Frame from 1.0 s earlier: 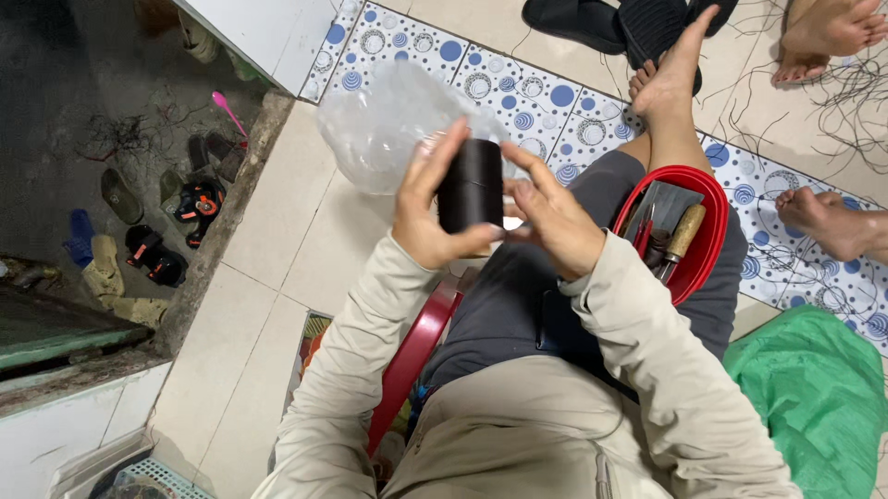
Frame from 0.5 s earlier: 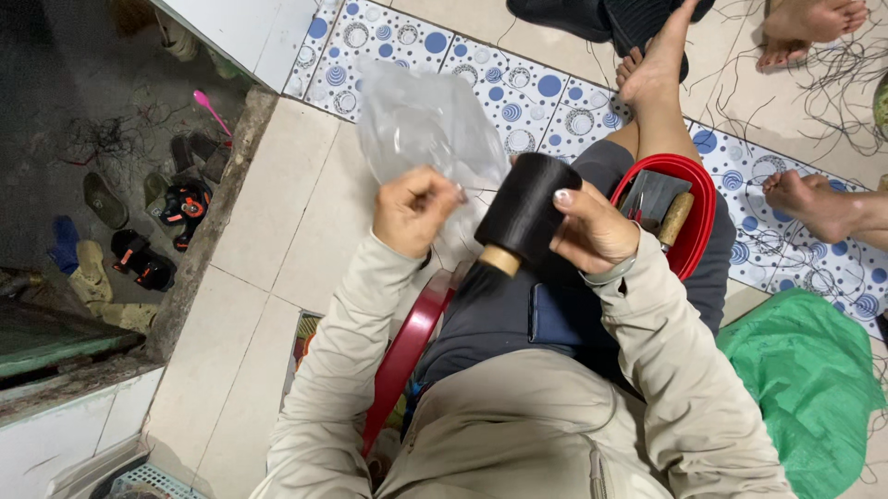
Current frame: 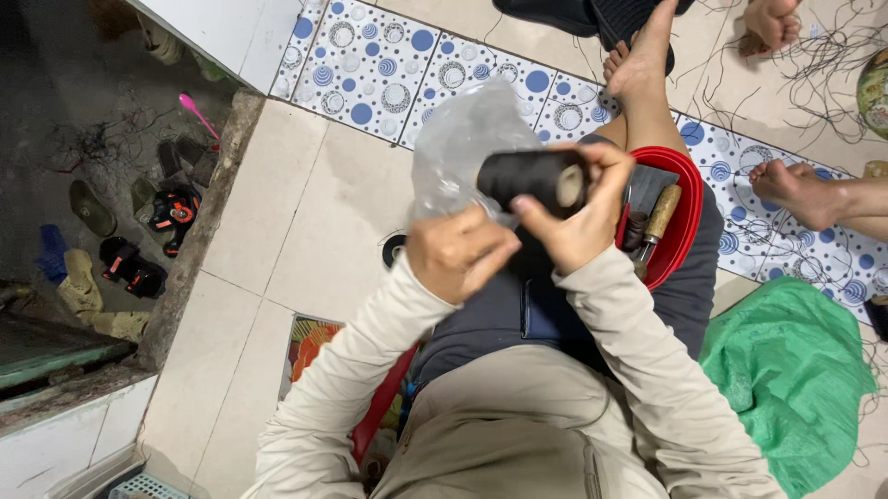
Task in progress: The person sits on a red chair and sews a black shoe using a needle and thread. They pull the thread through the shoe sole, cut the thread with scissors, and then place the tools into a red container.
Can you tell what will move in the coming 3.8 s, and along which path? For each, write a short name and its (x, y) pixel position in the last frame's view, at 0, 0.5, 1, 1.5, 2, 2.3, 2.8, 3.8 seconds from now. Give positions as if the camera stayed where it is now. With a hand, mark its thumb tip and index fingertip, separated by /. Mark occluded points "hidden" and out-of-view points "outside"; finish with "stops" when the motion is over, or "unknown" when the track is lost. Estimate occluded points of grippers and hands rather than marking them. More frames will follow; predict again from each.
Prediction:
large black thread spool: (534, 182) (575, 251) (674, 370) (639, 366) (660, 319) (660, 319) hidden hidden
clear plastic bag: (465, 143) (476, 152) (414, 124) (428, 85) (471, 102) (485, 112) (581, 100) (817, 326)
red container with tools: (655, 215) (655, 215) (655, 215) (655, 215) (655, 218) (699, 198) (678, 206) outside
left hand: (511, 233)/(507, 239) (458, 170)/(452, 154) (390, 114)/(371, 46) (393, 61)/outside (425, 76)/outside (478, 71)/outside (554, 78)/(567, 0) (738, 449)/(780, 366)
right hand: (521, 202)/(584, 153) (611, 226)/(542, 192) (718, 366)/(705, 335) (672, 380)/(670, 350) (670, 237)/(701, 202) (715, 227)/(719, 206) (686, 225)/(682, 206) (784, 312)/(786, 311)

